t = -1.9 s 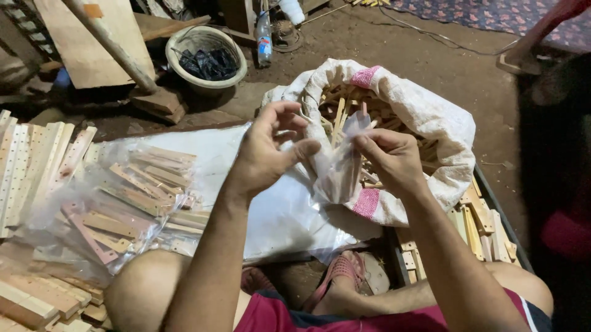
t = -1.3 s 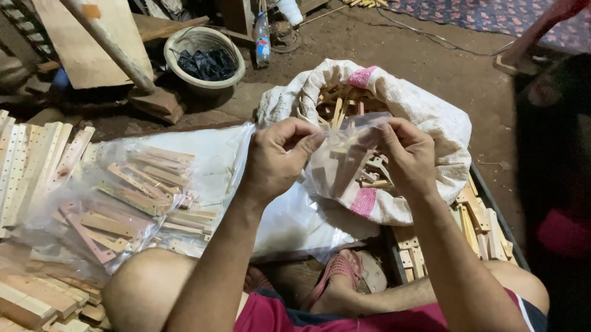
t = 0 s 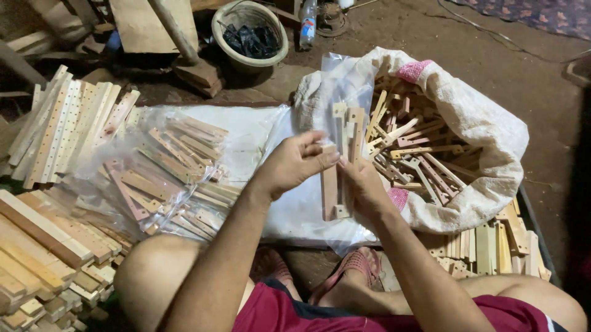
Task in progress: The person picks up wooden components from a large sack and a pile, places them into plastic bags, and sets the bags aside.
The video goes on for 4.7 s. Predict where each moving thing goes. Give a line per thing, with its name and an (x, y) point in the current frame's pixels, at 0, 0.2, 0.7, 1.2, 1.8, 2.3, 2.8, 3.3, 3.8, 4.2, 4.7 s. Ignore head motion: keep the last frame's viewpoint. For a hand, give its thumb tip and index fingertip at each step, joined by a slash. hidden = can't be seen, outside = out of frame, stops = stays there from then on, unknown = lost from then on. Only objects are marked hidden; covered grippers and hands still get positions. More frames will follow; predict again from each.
clear plastic bag of wooden pieces: (344, 143) (329, 144) (269, 149) (177, 171) (171, 160) stops
thin brown wooden stick: hidden hidden hidden hidden hidden hidden hidden (402, 155) (380, 164) (385, 152) (402, 156)
left hand: (339, 157)/(322, 134) (320, 144)/(312, 147) (245, 134)/(254, 146) (165, 167)/(160, 173) (147, 154)/(147, 154) (322, 117)/(329, 124) (369, 132)/(370, 136) (384, 153)/(382, 156) (385, 139)/(382, 134) (389, 166)/(388, 160) (388, 157)/(387, 174)
right hand: (337, 160)/(336, 166) (318, 171)/(321, 168) (271, 194)/(276, 184) (172, 204)/(192, 183) (171, 167)/(180, 148) (361, 156)/(362, 149) (388, 145)/(397, 146) (424, 175)/(414, 185) (393, 205)/(384, 215) (399, 189)/(388, 203) (422, 178)/(417, 191)

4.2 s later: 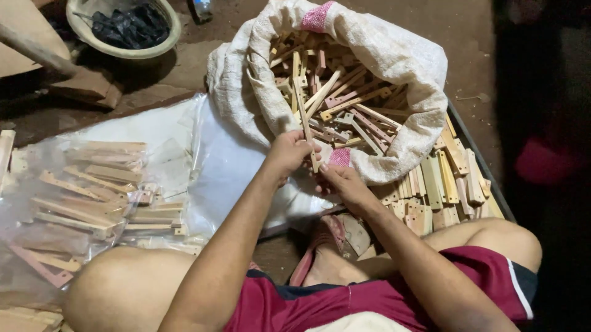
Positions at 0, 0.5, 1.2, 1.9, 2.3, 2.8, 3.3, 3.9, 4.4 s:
thin brown wooden stick: (306, 127) (326, 124) (315, 128) stops
clear plastic bag: hidden hidden hidden hidden hidden (236, 169) (240, 174) (257, 162) (249, 167)
left hand: (310, 144)/(309, 136) (305, 135)/(311, 151) (279, 117)/(287, 128) (269, 119)/(281, 125) (193, 108)/(211, 106) (151, 125)/(169, 123) (149, 130)/(164, 130) (204, 134)/(211, 139) (246, 144)/(249, 153)
right hand: (324, 165)/(318, 181) (347, 144)/(347, 158) (306, 167)/(300, 159) (405, 135)/(400, 142) (259, 196)/(262, 165) (229, 200)/(220, 167) (234, 161)/(238, 163) (260, 133)/(269, 150) (246, 170)/(243, 163)

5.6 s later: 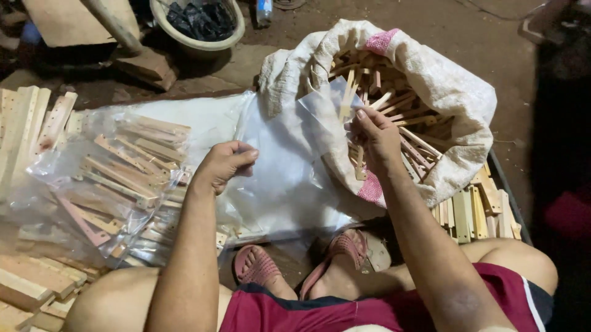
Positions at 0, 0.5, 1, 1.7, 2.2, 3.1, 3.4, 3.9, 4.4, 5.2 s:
clear plastic bag: (332, 124) (299, 150) (314, 149) (364, 152) (396, 159) (420, 157) (426, 154) (419, 152) (431, 157) (426, 156)
flat wooden slat with holes: hidden hidden hidden hidden hidden (489, 186) (478, 144) (410, 159) hidden hidden
left hand: (257, 154)/(254, 152) (248, 138)/(240, 150) (292, 133)/(283, 144) (366, 128)/(365, 126) (388, 143)/(387, 139) (423, 144)/(422, 146) (427, 137)/(429, 139) (420, 127)/(421, 131) (430, 131)/(434, 132) (425, 131)/(430, 131)
right hand: (362, 114)/(359, 106) (359, 125)/(363, 139) (282, 166)/(293, 156) (359, 143)/(380, 117) (398, 146)/(396, 133) (493, 189)/(497, 189) (478, 140)/(483, 140) (513, 128)/(504, 132) (437, 211)/(444, 214) (460, 209)/(464, 214)

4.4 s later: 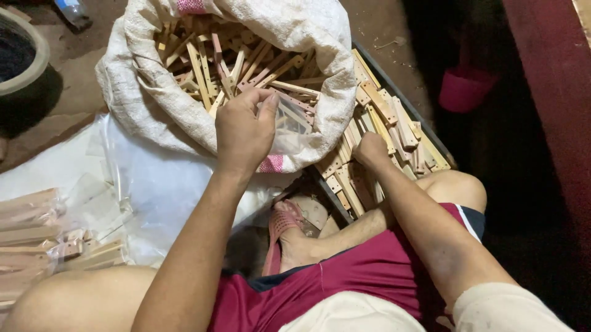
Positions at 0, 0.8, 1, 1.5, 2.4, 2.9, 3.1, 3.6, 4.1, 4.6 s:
thin brown wooden stick: (227, 83) (227, 83) (227, 83) (227, 83) (227, 83) (236, 110) (214, 100) (177, 130) (157, 136) (151, 163)
clear plastic bag: (288, 127) (285, 127) (289, 128) (286, 117) (177, 163) (161, 180) (164, 177) (174, 192) (165, 196) (163, 203)
flat wooden slat with holes: hidden (363, 129) (384, 101) (293, 107) hidden hidden hidden hidden hidden hidden
left hand: (274, 99)/(280, 98) (272, 99)/(277, 96) (277, 100)/(281, 99) (282, 99)/(287, 99) (140, 128)/(149, 122) (126, 150)/(134, 140) (136, 151)/(143, 144) (144, 159)/(156, 150) (126, 165)/(136, 160) (119, 145)/(129, 149)
right hand: (354, 148)/(362, 147) (368, 142)/(374, 144) (408, 101)/(408, 98) (301, 118)/(310, 117) (276, 117)/(276, 113) (251, 134)/(257, 131) (270, 104)/(268, 98) (211, 92)/(212, 85) (177, 89)/(169, 85) (132, 99)/(119, 87)

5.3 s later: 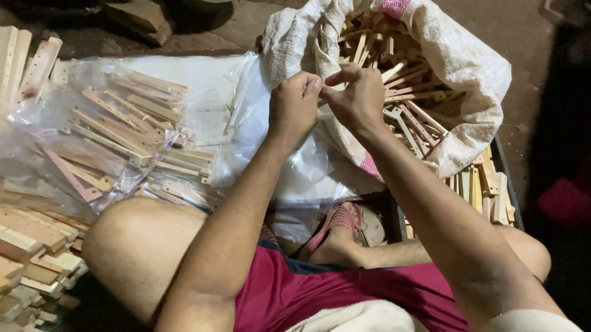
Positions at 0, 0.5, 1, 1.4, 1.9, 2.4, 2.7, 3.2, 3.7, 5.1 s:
thin brown wooden stick: (309, 124) hidden hidden hidden hidden hidden hidden hidden hidden (306, 136)
clear plastic bag: (312, 138) (309, 138) (304, 139) (322, 118) (319, 123) (318, 131) (308, 134) (299, 132) (308, 111) (295, 132)
thin pinkish wooden stick: hidden hidden hidden (415, 121) (419, 119) (409, 82) (328, 101) (297, 132) hidden (291, 144)
left hand: (317, 82)/(323, 86) (317, 81)/(320, 86) (314, 79)/(321, 84) (316, 88)/(321, 91) (316, 92)/(320, 95) (322, 90)/(323, 94) (321, 91)/(328, 96) (307, 86)/(314, 90) (312, 83)/(294, 64) (261, 53)/(271, 59)
right hand: (321, 85)/(326, 80) (340, 88)/(331, 87) (315, 110)/(319, 105) (414, 108)/(416, 107) (423, 130)/(433, 140) (456, 66)/(462, 77) (336, 94)/(345, 97) (322, 97)/(320, 98) (329, 76)/(325, 81) (307, 178)/(311, 170)

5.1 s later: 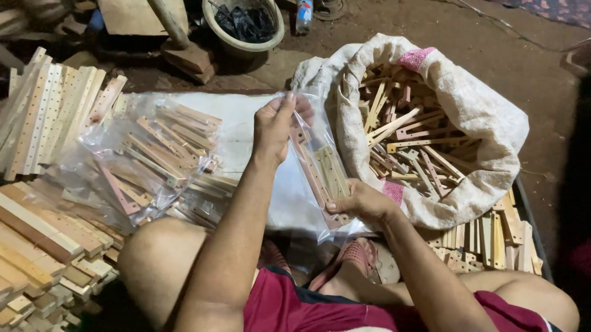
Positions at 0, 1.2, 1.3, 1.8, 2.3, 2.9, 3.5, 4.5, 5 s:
thin brown wooden stick: (319, 171) (287, 144) (287, 143) hidden hidden hidden hidden hidden hidden
clear plastic bag: (316, 164) (287, 121) (289, 120) (278, 124) (258, 120) (161, 138) (169, 133) stops
flat wooden slat with holes: (332, 173) (299, 143) (304, 140) (291, 140) (277, 139) (219, 136) (174, 135) stops
flat wooden slat with holes: (338, 172) (307, 146) (310, 144) (298, 142) (284, 140) hidden hidden hidden hidden
thin pinkish wooden stick: (312, 175) (274, 141) (276, 140) (270, 143) (259, 146) hidden hidden hidden hidden
clear plastic bag: hidden hidden hidden hidden hidden hidden (281, 151) (331, 186) (340, 171)
left hand: (290, 95)/(298, 100) (295, 134)/(286, 150) (283, 132)/(285, 146) (290, 145)/(282, 149) (263, 137)/(261, 134) (173, 149)/(163, 148) (198, 133)/(200, 131) (306, 145)/(303, 144) (330, 140)/(321, 144)
right hand: (326, 208)/(330, 201) (287, 173)/(293, 169) (292, 165)/(297, 166) (290, 151)/(295, 161) (274, 171)/(281, 162) (186, 156)/(196, 149) (220, 143)/(225, 131) (335, 146)/(339, 145) (346, 157)/(347, 157)

